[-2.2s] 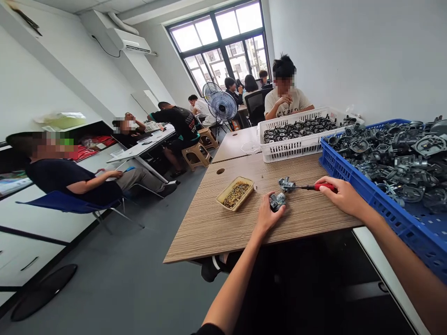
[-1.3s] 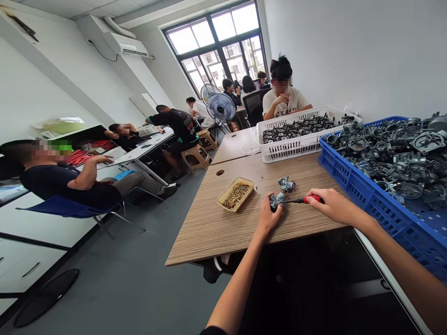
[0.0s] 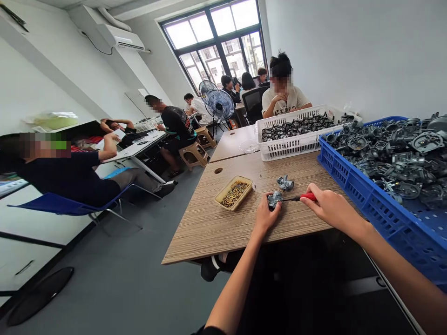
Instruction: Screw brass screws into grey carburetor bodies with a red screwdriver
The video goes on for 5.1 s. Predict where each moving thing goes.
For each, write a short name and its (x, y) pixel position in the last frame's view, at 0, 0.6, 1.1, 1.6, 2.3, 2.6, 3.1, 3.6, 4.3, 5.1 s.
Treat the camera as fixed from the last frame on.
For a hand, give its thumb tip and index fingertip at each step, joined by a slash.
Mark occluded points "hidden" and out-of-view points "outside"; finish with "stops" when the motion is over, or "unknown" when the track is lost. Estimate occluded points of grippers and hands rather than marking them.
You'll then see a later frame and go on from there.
right hand: (303, 198)/(308, 198) (302, 202)/(302, 196) (303, 201)/(304, 197) (302, 200)/(306, 198) (302, 203)/(303, 198) (301, 205)/(300, 198) (303, 205)/(302, 199) (302, 205)/(302, 198) (298, 207)/(298, 204) (294, 198)/(298, 196)

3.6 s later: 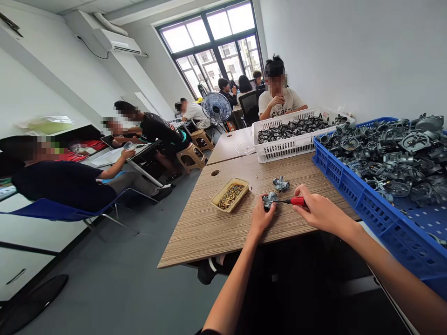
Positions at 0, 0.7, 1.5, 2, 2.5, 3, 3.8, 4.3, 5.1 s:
red-handled screwdriver: (292, 201) (288, 204) (287, 199) (286, 197) (283, 199) (287, 200) stops
right hand: (295, 205)/(295, 199) (291, 207)/(291, 204) (287, 198)/(292, 197) (286, 198)/(290, 196) (282, 200)/(287, 198) (289, 202)/(292, 199) stops

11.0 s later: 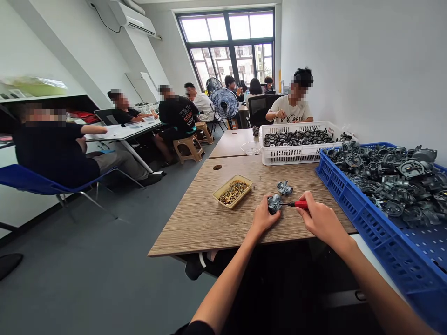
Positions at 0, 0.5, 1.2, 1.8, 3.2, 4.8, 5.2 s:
red-handled screwdriver: (295, 204) (295, 204) (306, 198) (314, 197) (310, 198) stops
grey carburetor body: (275, 203) (275, 203) (275, 204) (275, 204) (382, 228) outside hidden
left hand: (278, 211)/(274, 198) (279, 210)/(274, 198) (278, 211)/(274, 198) (278, 206)/(275, 200) (267, 200)/(271, 202) stops
right hand: (299, 208)/(300, 205) (296, 205)/(304, 207) (305, 197)/(313, 202) (315, 199)/(320, 200) (363, 230)/(380, 206) outside outside

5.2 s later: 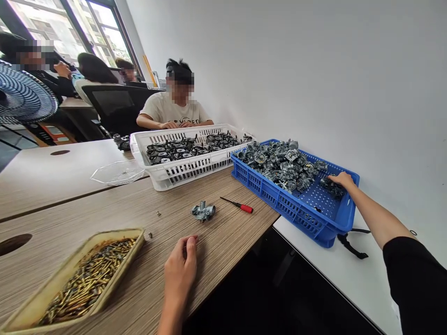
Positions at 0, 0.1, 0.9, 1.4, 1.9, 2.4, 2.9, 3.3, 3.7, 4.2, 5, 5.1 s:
grey carburetor body: hidden hidden (247, 206) (203, 234) (210, 240) (208, 234) (211, 235) (202, 233) (209, 236) (206, 238) (209, 236) (210, 235)
left hand: (192, 238)/(198, 239) (193, 238)/(198, 240) (186, 241)/(196, 242) (176, 242)/(180, 237) (208, 240)/(198, 240) (209, 242)/(198, 242) (217, 244)/(203, 228) (207, 243)/(191, 228) (219, 247)/(198, 226) (211, 244)/(202, 232) (216, 242)/(202, 225) (216, 242)/(202, 226)
right hand: (327, 175)/(339, 176) (328, 176)/(339, 176) (245, 220)/(245, 191) (195, 254)/(197, 223) (206, 259)/(203, 228) (236, 224)/(238, 203) (242, 208)/(244, 202) stops

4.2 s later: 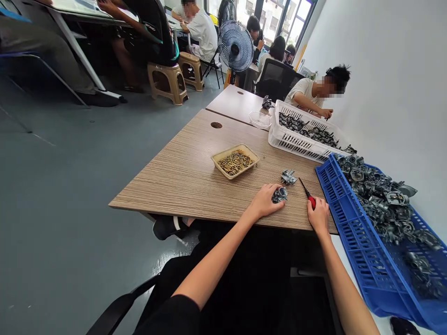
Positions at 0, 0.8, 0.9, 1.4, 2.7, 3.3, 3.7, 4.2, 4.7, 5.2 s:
grey carburetor body: (279, 195) (283, 196) (283, 196) (290, 195) (284, 192) stops
left hand: (284, 201)/(284, 190) (289, 204)/(287, 186) (289, 203)/(287, 186) (292, 204)/(297, 191) (237, 163)/(237, 167) (238, 164)/(234, 167) (235, 165)/(233, 166) stops

